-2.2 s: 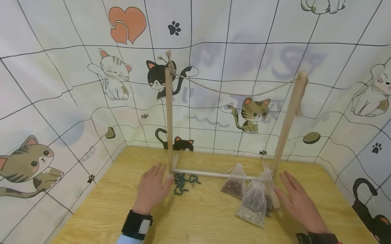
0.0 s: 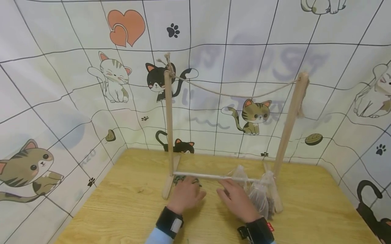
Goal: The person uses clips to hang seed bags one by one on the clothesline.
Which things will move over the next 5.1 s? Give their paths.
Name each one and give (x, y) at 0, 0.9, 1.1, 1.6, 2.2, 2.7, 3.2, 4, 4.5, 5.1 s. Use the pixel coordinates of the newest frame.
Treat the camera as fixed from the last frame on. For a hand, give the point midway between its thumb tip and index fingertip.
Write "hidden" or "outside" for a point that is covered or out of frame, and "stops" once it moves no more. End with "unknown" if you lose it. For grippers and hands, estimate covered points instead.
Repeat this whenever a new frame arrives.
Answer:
green plastic clip: (195, 181) (196, 183) (198, 182) (211, 185) (215, 187) (214, 189) (213, 190) (201, 185) (199, 185) (197, 184)
mesh bag of pale seeds: (258, 202) (258, 202) (258, 202) (258, 202) (258, 202) (258, 202) (258, 202) (258, 202) (252, 207) (252, 209)
left hand: (204, 192) (202, 197) (203, 194) (216, 194) (217, 191) (215, 189) (215, 188) (205, 181) (202, 181) (200, 179)
right hand: (219, 184) (218, 185) (217, 187) (216, 187) (215, 191) (213, 192) (212, 192) (255, 181) (263, 189) (262, 196)

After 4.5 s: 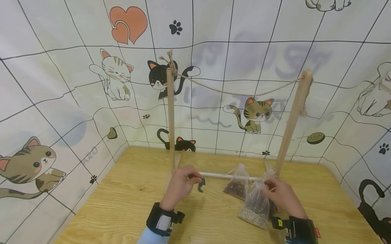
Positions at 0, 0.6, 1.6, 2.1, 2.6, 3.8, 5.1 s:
green plastic clip: (201, 184) (199, 182) (189, 154) (186, 123) (187, 86) (186, 80) (188, 84)
mesh bag of pale seeds: (256, 206) (256, 206) (226, 183) (215, 164) (205, 142) (195, 112) (189, 105)
left hand: (204, 179) (202, 177) (190, 151) (187, 117) (187, 77) (189, 66) (190, 77)
right hand: (264, 187) (264, 195) (232, 174) (223, 152) (214, 130) (202, 96) (196, 91)

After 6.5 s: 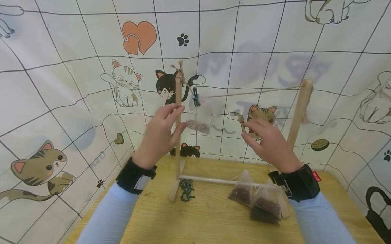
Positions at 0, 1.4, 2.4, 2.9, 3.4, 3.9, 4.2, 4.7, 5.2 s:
green plastic clip: (187, 196) hidden hidden (193, 196) (196, 195) (202, 191) (212, 186) (217, 186) (216, 187)
left hand: (188, 116) (203, 174) (195, 194) (195, 198) (198, 198) (205, 189) (213, 186) (216, 185) (216, 184)
right hand: (245, 131) (251, 180) (214, 190) (211, 192) (212, 193) (214, 191) stops

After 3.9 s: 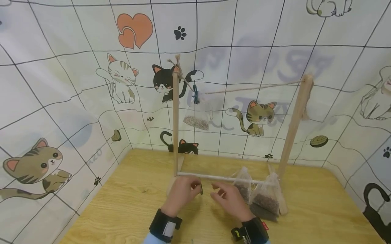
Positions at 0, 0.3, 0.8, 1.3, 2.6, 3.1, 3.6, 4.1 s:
green plastic clip: (200, 188) (210, 184) (215, 184) (214, 185) (204, 184) stops
mesh bag of reddish-brown seeds: (243, 184) (243, 184) (243, 184) (243, 184) (243, 184) (237, 186) stops
left hand: (203, 187) (211, 184) (214, 183) (214, 182) (205, 179) stops
right hand: (213, 189) (214, 187) (216, 187) (215, 187) (250, 174) (248, 175) (242, 178) (241, 178)

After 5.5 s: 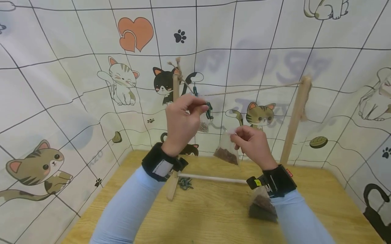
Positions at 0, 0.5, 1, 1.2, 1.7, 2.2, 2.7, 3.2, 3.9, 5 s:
green plastic clip: (209, 110) (211, 91) (212, 94) (212, 96) (214, 98) (215, 96) (215, 102) stops
mesh bag of reddish-brown seeds: (227, 149) (224, 134) (222, 125) (221, 122) (219, 116) (218, 115) (221, 121) stops
left hand: (210, 104) (212, 83) (215, 83) (215, 84) (217, 86) (219, 91) (212, 92) (195, 118) (192, 151) (202, 176)
right hand: (234, 136) (231, 121) (228, 112) (227, 108) (224, 101) (226, 101) (227, 106) (241, 120) (245, 153) (244, 178)

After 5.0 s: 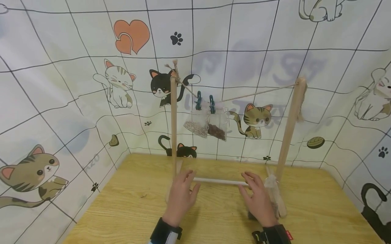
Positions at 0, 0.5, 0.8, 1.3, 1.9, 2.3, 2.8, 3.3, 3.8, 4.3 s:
green plastic clip: (186, 187) (186, 187) (186, 187) (187, 186) (188, 190) (190, 188) (204, 180) (216, 181) (224, 185) (221, 188)
left hand: (200, 179) (190, 178) (186, 180) (189, 188) (186, 192) (191, 191) (204, 181) (215, 182) (221, 184) (222, 186)
right hand: (243, 180) (230, 185) (222, 187) (212, 190) (212, 190) (214, 190) (217, 187) (219, 185) (223, 185) (220, 186)

